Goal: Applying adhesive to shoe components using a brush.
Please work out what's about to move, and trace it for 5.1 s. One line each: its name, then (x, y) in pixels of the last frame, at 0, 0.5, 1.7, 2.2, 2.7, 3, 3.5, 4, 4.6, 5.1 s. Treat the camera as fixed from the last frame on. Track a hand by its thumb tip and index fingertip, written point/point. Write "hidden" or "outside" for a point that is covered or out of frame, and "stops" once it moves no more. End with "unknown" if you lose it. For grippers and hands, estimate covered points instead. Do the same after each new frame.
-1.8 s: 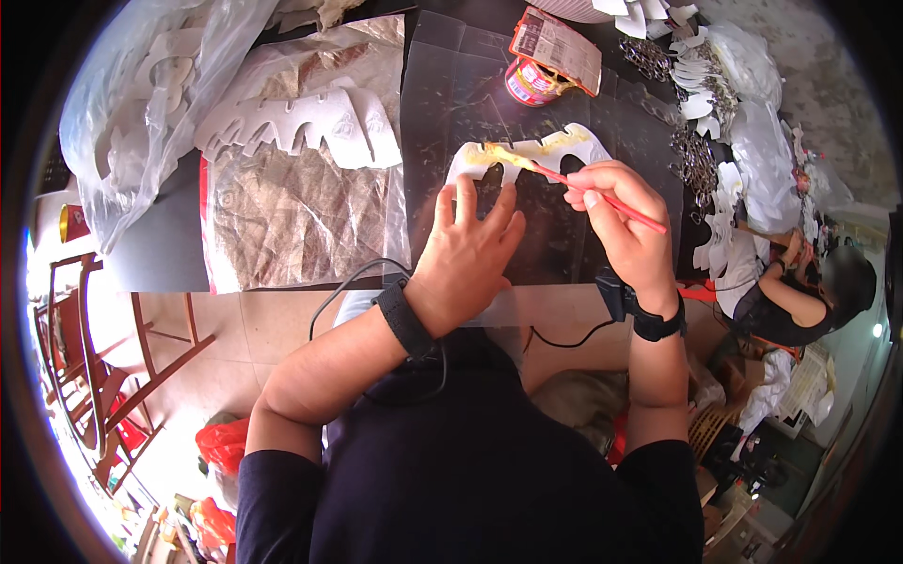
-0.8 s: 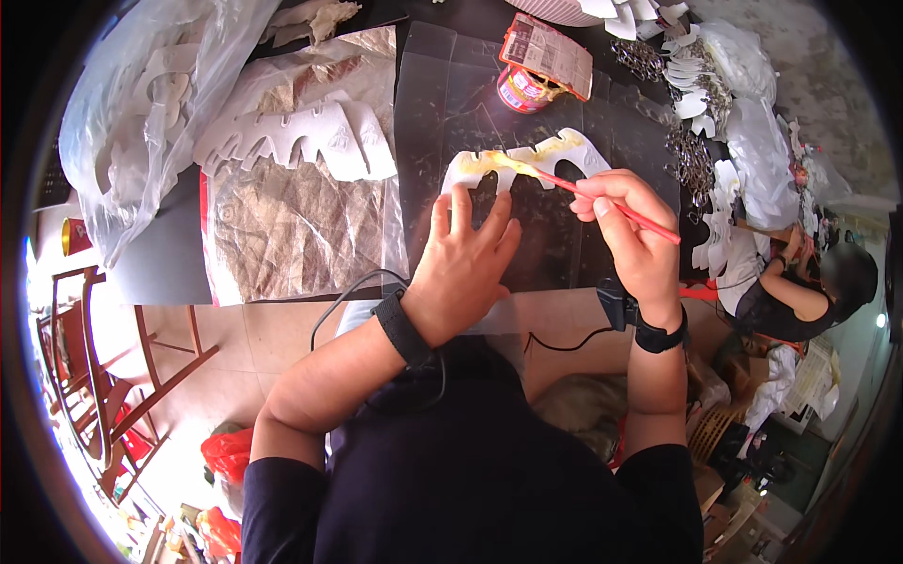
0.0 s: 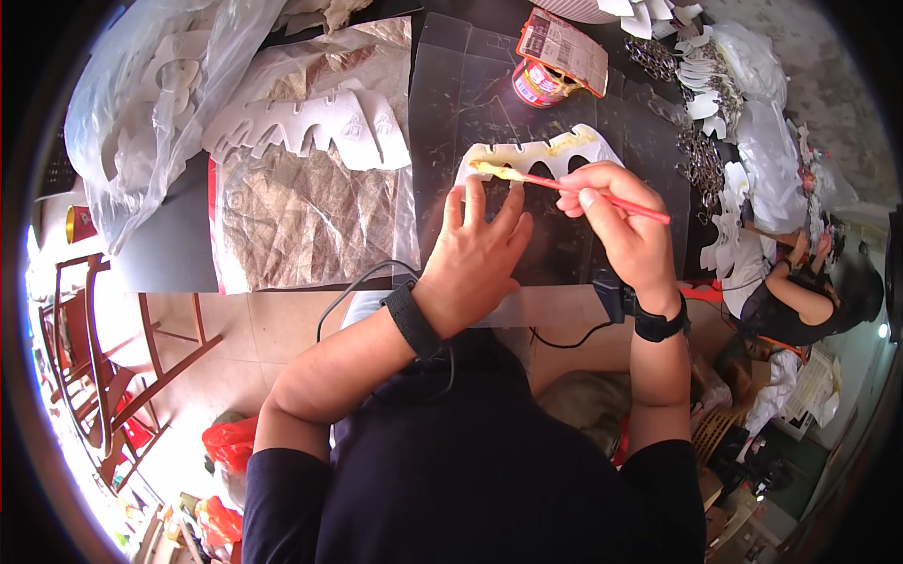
red-handled glue brush: (570, 189) (578, 184) (604, 183) (608, 193) (609, 193) (611, 194) (608, 195) (606, 196) (618, 197) (608, 208)
right hand: (584, 191)/(568, 185) (587, 187)/(574, 178) (610, 189)/(601, 179) (615, 202)/(607, 187) (618, 202)/(611, 191) (622, 204)/(613, 192) (619, 210)/(609, 195) (623, 216)/(608, 200) (623, 218)/(611, 202) (621, 224)/(607, 210)

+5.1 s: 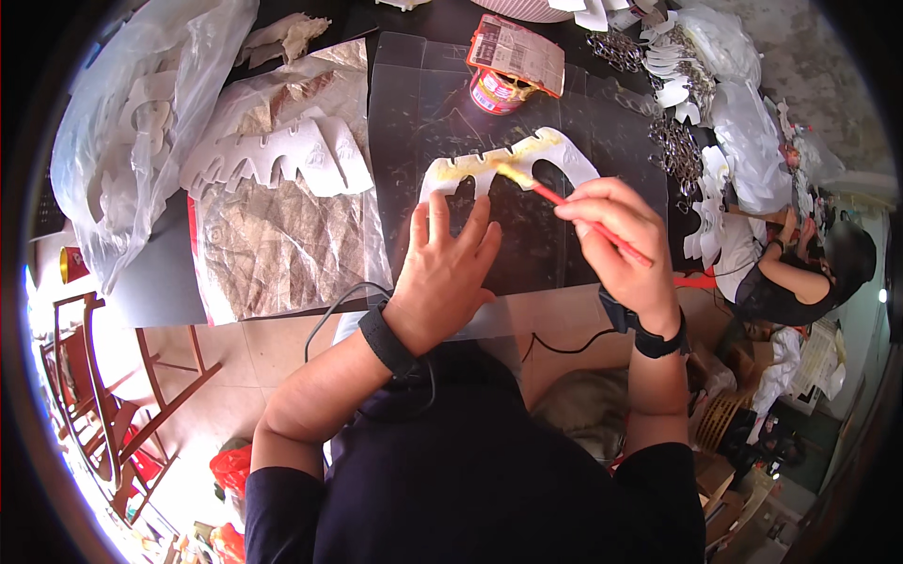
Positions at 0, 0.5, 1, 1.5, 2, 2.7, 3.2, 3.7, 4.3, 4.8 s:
red-handled glue brush: (573, 210) (567, 209) (578, 200) (552, 206) (596, 198) (591, 185) (604, 180) (600, 189) (595, 187) (616, 187)
right hand: (589, 225)/(572, 212) (582, 226)/(566, 216) (592, 215)/(577, 204) (571, 217)/(555, 205) (609, 213)/(598, 202) (604, 191)/(591, 182) (615, 190)/(604, 180) (613, 202)/(601, 191) (610, 199)/(598, 189) (629, 196)/(618, 187)

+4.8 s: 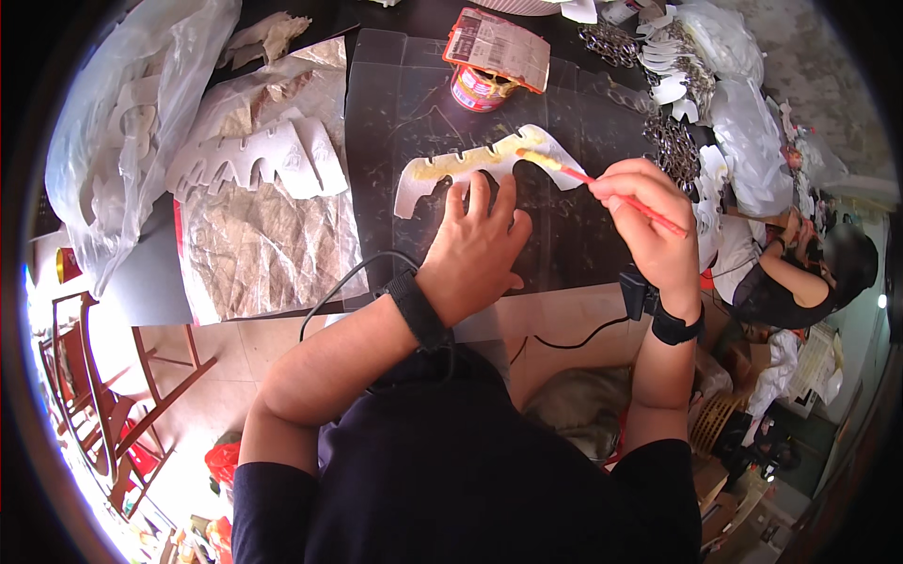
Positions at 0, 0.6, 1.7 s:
red-handled glue brush: (601, 188) (605, 173) (610, 167)
left hand: (512, 277)/(519, 215) (555, 251)/(555, 195) (550, 256)/(558, 195)
right hand: (616, 198)/(603, 188) (622, 180)/(609, 169) (621, 177)/(612, 168)

